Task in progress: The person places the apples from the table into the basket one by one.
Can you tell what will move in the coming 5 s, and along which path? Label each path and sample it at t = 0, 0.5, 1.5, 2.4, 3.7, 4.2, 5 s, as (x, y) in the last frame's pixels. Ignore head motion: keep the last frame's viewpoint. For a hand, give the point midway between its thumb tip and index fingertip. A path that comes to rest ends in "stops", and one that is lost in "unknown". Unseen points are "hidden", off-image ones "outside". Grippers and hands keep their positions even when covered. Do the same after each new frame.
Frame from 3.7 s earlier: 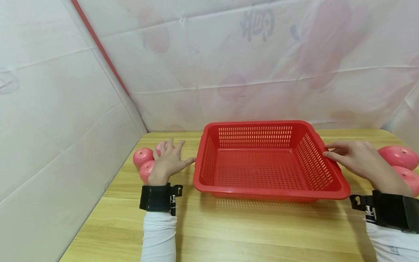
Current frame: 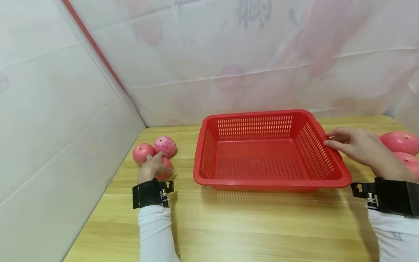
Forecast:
pinkish-red apple: (162, 167) (162, 167) (172, 153) (179, 149) (179, 148) (185, 142) (196, 133)
left hand: (170, 165) (171, 164) (180, 150) (186, 146) (185, 146) (191, 141) (203, 132)

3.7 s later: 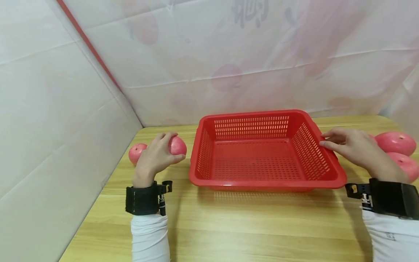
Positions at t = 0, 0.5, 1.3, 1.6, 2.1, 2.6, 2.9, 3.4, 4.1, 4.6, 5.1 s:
pinkish-red apple: (175, 148) (181, 142) (193, 133) (201, 130) (208, 127) (214, 125) (218, 123) (222, 124) (222, 127) (221, 130) (222, 133)
left hand: (182, 146) (187, 141) (200, 132) (207, 129) (216, 126) (222, 123) (226, 121) (230, 123) (231, 126) (231, 130) (231, 133)

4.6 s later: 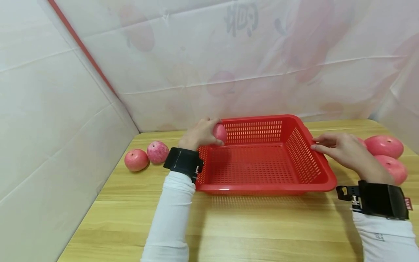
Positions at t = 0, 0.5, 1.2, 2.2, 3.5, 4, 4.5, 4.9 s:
pinkish-red apple: (217, 134) (217, 137) (216, 145) stops
left hand: (226, 134) (226, 137) (226, 143) (226, 143) (224, 143) (224, 133) (218, 128) (209, 127)

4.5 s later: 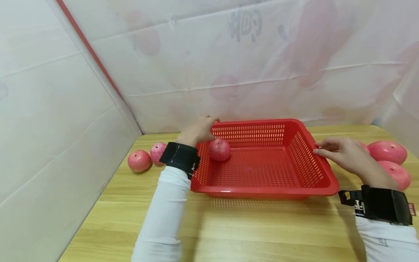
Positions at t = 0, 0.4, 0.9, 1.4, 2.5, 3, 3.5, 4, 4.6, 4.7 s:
left hand: (221, 130) (212, 130) (202, 132) (192, 135) (179, 145) (173, 148) (169, 150) (172, 154) (175, 157) (174, 157)

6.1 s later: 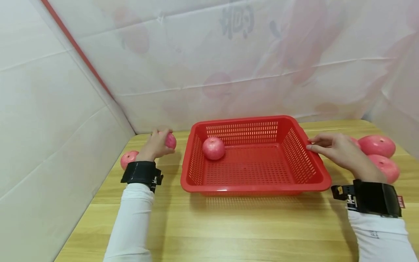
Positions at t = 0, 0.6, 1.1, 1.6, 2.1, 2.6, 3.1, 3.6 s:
mottled pink apple: (166, 142) (176, 132) (183, 126) (195, 124) (202, 125) (208, 126) (214, 124) (221, 124)
left hand: (175, 142) (183, 132) (187, 125) (202, 122) (209, 124) (214, 126) (221, 125) (228, 123)

